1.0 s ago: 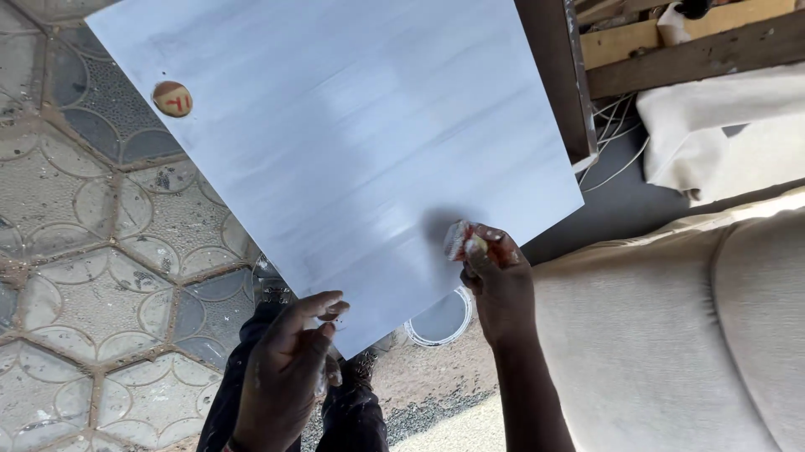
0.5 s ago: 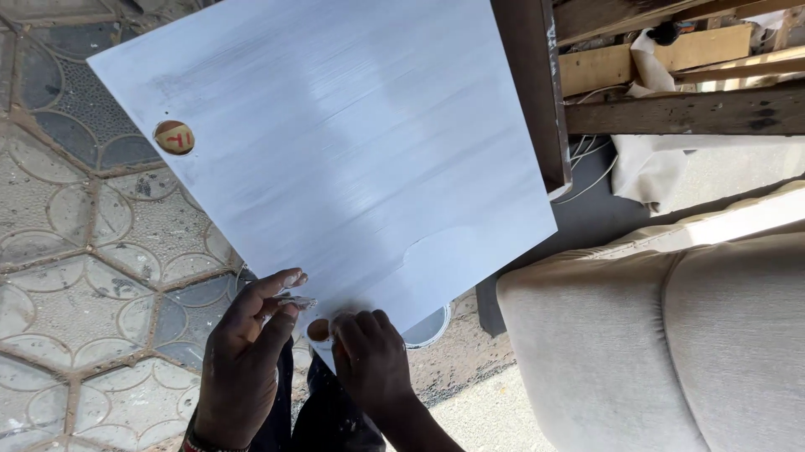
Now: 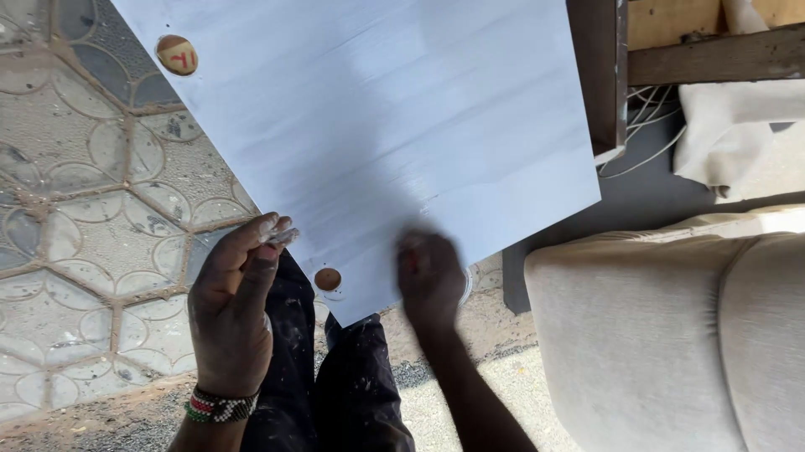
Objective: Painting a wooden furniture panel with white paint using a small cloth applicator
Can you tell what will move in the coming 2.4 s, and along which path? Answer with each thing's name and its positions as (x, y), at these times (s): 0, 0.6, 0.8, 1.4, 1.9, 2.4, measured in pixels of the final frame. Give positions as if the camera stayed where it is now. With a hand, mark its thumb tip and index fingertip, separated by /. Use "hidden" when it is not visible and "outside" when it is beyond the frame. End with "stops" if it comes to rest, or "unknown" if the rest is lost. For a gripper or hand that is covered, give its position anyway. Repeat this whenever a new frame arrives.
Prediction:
small red and white paint applicator: (413, 255) (523, 182) (463, 207) (269, 288) (536, 125) (369, 336)
left hand: (268, 247)/(273, 221) (266, 250)/(274, 223) (271, 239)/(280, 213) (235, 219)/(250, 205) (208, 212)/(221, 198) (330, 305)/(344, 290)
right hand: (417, 243)/(410, 241) (499, 186)/(492, 189) (295, 291)/(301, 292) (291, 282)/(286, 262) (526, 134)/(513, 141) (364, 322)/(359, 317)

